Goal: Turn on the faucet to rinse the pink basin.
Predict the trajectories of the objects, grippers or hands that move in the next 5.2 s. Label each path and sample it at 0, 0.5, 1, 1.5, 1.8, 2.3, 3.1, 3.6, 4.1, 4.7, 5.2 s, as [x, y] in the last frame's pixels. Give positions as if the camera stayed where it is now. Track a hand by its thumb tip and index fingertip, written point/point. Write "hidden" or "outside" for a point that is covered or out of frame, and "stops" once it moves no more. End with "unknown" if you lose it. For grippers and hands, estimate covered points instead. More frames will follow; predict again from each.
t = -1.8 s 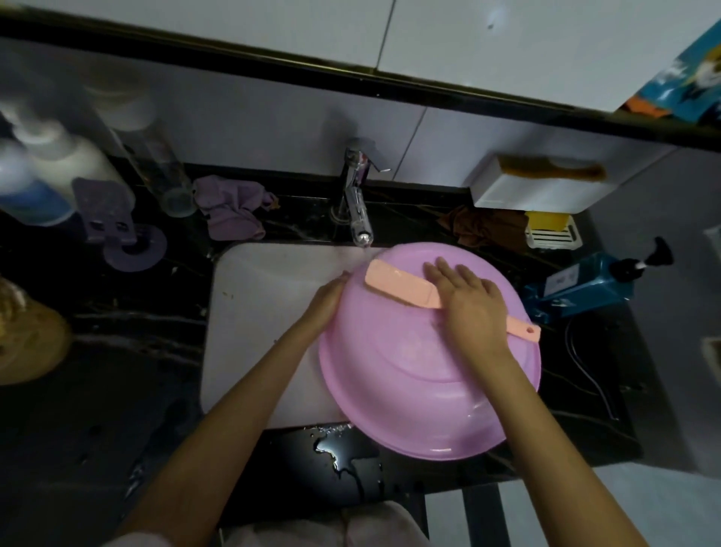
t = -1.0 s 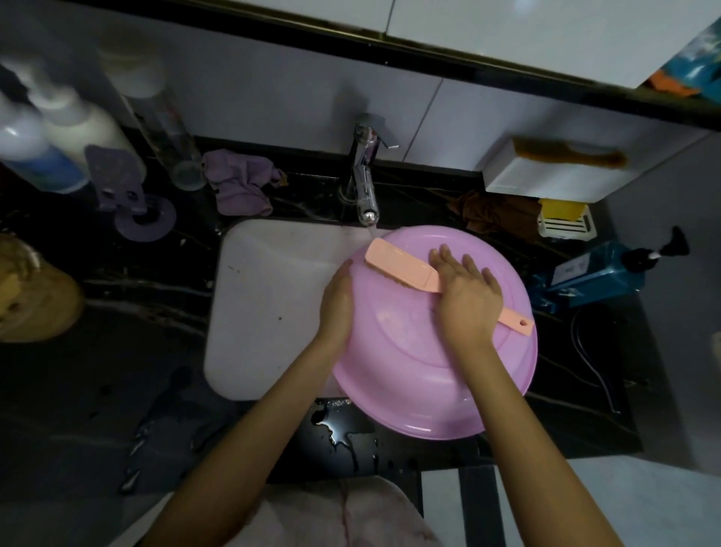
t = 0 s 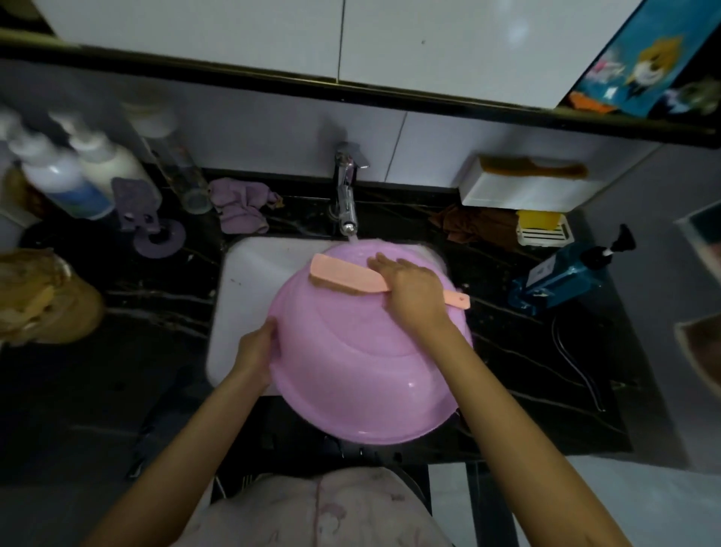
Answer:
pink plastic basin: [368, 341] [310, 332] [317, 329] [318, 328] [314, 320] [325, 317] [302, 323] [309, 324] [328, 334] [357, 340] [425, 328]
peach long-handled scrub brush: [381, 283] [357, 266] [332, 264] [355, 273] [407, 315] [431, 311] [370, 278] [353, 265] [434, 317] [468, 325] [543, 334]
left hand: [278, 319]/[286, 326] [222, 314]/[219, 321] [242, 297]/[225, 312] [236, 291]/[220, 305] [234, 280]/[224, 289] [257, 291]/[260, 293] [220, 290]/[223, 305] [232, 294]/[231, 308] [240, 312]/[256, 317] [266, 307]/[283, 309] [352, 278]/[360, 285]
right hand: [386, 288]/[370, 255] [346, 254]/[352, 259] [336, 271]/[325, 259] [362, 275]/[355, 278] [409, 320]/[396, 299] [418, 293]/[420, 315] [359, 278]/[350, 270] [349, 269]/[346, 257] [416, 283]/[408, 297] [441, 312]/[440, 311] [528, 318]/[530, 313]

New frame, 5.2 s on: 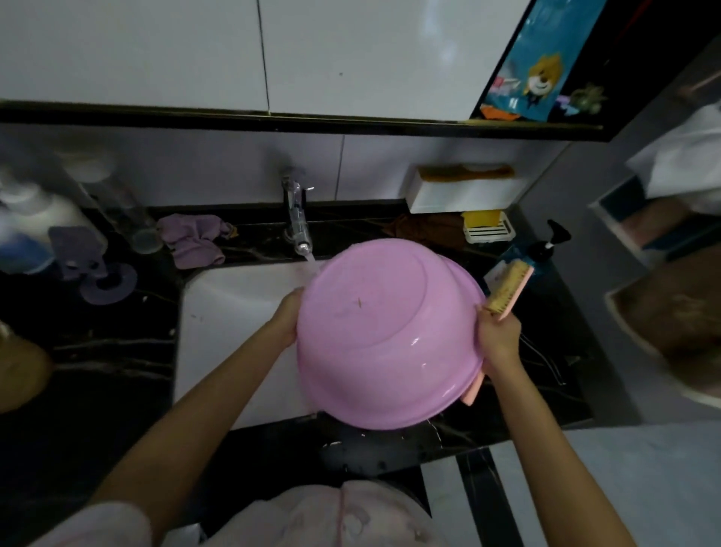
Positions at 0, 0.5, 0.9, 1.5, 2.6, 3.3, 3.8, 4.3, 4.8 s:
pink plastic basin: [389, 333] [405, 322] [412, 272] [429, 306] [302, 346] [289, 337] [298, 330] [308, 337] [278, 358]
peach long-handled scrub brush: [496, 321] [513, 300] [505, 237] [538, 276] [415, 317] [323, 402] [360, 254] [354, 259] [419, 321]
left hand: [313, 295]/[321, 301] [323, 298]/[316, 288] [337, 317]/[340, 319] [288, 285]/[304, 330] [255, 413]/[240, 362] [287, 399]/[222, 361] [232, 389]/[231, 365] [230, 418]/[238, 386] [217, 433]/[216, 402]
right hand: [480, 309]/[482, 304] [497, 286]/[503, 277] [487, 230]/[484, 218] [466, 271]/[473, 265] [390, 313]/[380, 290] [319, 393]/[296, 391] [330, 233]/[312, 175] [326, 248]/[310, 193] [417, 311]/[410, 294]

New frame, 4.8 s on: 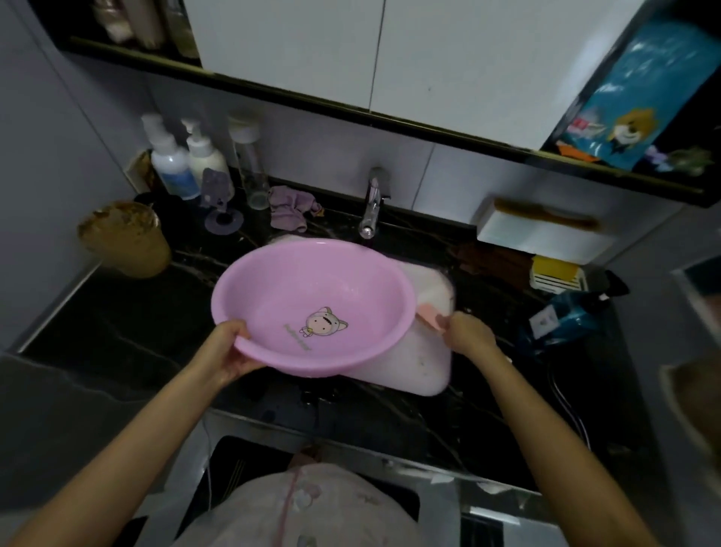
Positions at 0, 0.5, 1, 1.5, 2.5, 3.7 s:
pink plastic basin: [314, 307] [334, 322] [384, 320] [395, 335] [439, 284] [395, 290]
peach long-handled scrub brush: [445, 325] [481, 348] [500, 363] [502, 380] [502, 380] hidden
left hand: [250, 338]/[258, 320] [264, 349]/[275, 329] [296, 351]/[314, 336] [337, 339]/[326, 307] [339, 310]/[336, 313] [301, 303]/[296, 309]
right hand: [449, 322]/[450, 307] [484, 347]/[486, 346] [498, 343]/[500, 328] [485, 362]/[473, 346] [501, 239]/[501, 231] [484, 287]/[481, 277]

